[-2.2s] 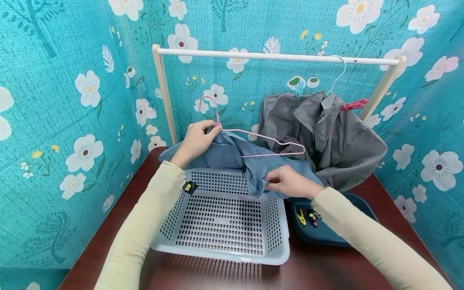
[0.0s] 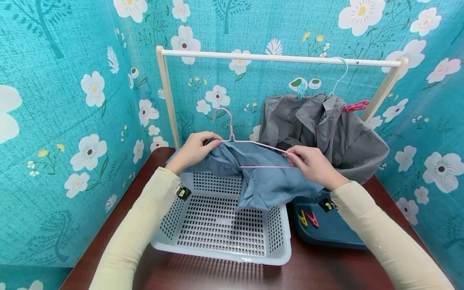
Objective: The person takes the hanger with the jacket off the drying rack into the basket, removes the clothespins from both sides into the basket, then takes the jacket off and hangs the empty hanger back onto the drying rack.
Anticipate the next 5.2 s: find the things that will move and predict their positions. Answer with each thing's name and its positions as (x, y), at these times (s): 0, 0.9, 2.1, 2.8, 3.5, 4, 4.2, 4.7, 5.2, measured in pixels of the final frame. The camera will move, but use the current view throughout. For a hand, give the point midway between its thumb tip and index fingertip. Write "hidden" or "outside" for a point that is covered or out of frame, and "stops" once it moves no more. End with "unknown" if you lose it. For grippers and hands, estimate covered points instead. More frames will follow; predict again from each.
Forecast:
pink wire hanger: (234, 148) (250, 146) (266, 145) (275, 144) (278, 144) (278, 137) (274, 138) (264, 138) (259, 138)
left hand: (226, 141) (219, 146) (211, 154) (206, 154) (201, 159) (211, 167) (222, 174) (237, 193) (239, 203)
right hand: (291, 157) (308, 158) (327, 158) (335, 159) (338, 160) (337, 157) (332, 155) (323, 153) (317, 153)

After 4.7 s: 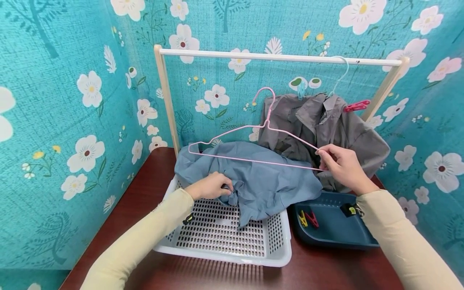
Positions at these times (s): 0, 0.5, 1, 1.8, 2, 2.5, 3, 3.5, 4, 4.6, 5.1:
pink wire hanger: (264, 138) (259, 139) (259, 137) (264, 130) (264, 129) (258, 115) (253, 93) (240, 99) (228, 105) (215, 103) (204, 103)
left hand: (236, 194) (239, 204) (240, 201) (177, 135) (171, 127) (180, 125) stops
right hand: (323, 154) (317, 153) (316, 153) (322, 148) (321, 146) (316, 133) (308, 117) (292, 119) (278, 123) (260, 126) (245, 128)

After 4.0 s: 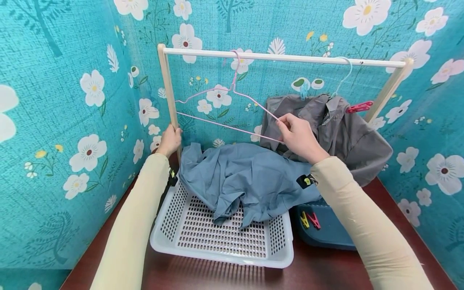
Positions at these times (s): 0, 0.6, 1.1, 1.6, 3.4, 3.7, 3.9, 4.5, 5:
pink wire hanger: (231, 106) (217, 103) (206, 103) (196, 101) (200, 102) stops
blue jacket: (248, 180) (248, 180) (248, 180) (248, 180) (248, 180) (248, 180) (247, 180) (245, 179) (240, 184)
left hand: (182, 128) (182, 128) (182, 128) (182, 127) (188, 163) (193, 161) (199, 160) (208, 151) (227, 166)
right hand: (280, 123) (263, 127) (247, 128) (234, 128) unknown

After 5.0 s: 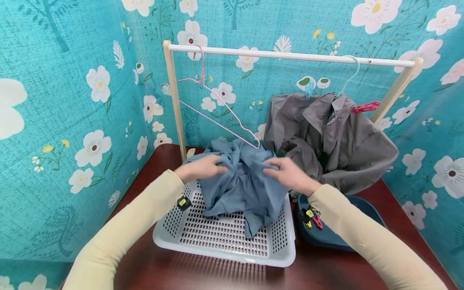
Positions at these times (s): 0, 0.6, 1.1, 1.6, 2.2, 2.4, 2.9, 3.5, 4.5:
blue jacket: (243, 183) (240, 186) (242, 186) (242, 186) (242, 186) (242, 185) (243, 187) (235, 194) (230, 197)
left hand: (230, 164) (233, 194) (201, 150) (209, 150) (206, 151) (217, 153) (231, 153) (235, 175) (206, 151)
right hand: (268, 166) (262, 180) (287, 155) (282, 153) (276, 159) (274, 158) (271, 158) (257, 183) (276, 155)

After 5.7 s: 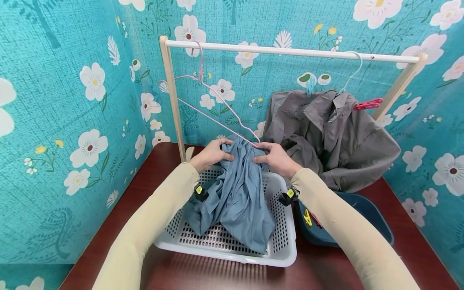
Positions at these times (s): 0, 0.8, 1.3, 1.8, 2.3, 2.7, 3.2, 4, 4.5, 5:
blue jacket: (233, 196) (232, 208) (229, 206) (230, 205) (231, 204) (231, 202) (231, 214) (231, 217) stops
left hand: (238, 151) (240, 189) (223, 167) (224, 154) (239, 153) (237, 157) (234, 189) (235, 183) (231, 210) (222, 216)
right hand: (257, 153) (250, 192) (265, 165) (261, 158) (254, 159) (254, 164) (245, 192) (258, 199) (257, 219) (251, 219)

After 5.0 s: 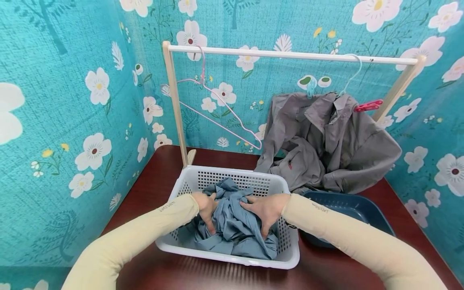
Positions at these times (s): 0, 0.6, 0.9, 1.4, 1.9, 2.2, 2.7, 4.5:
left hand: (224, 218) (221, 186) (208, 154) (187, 136) (183, 123) (187, 126) stops
right hand: (253, 221) (263, 202) (283, 184) (323, 161) (362, 137) (383, 129) (382, 133) unknown

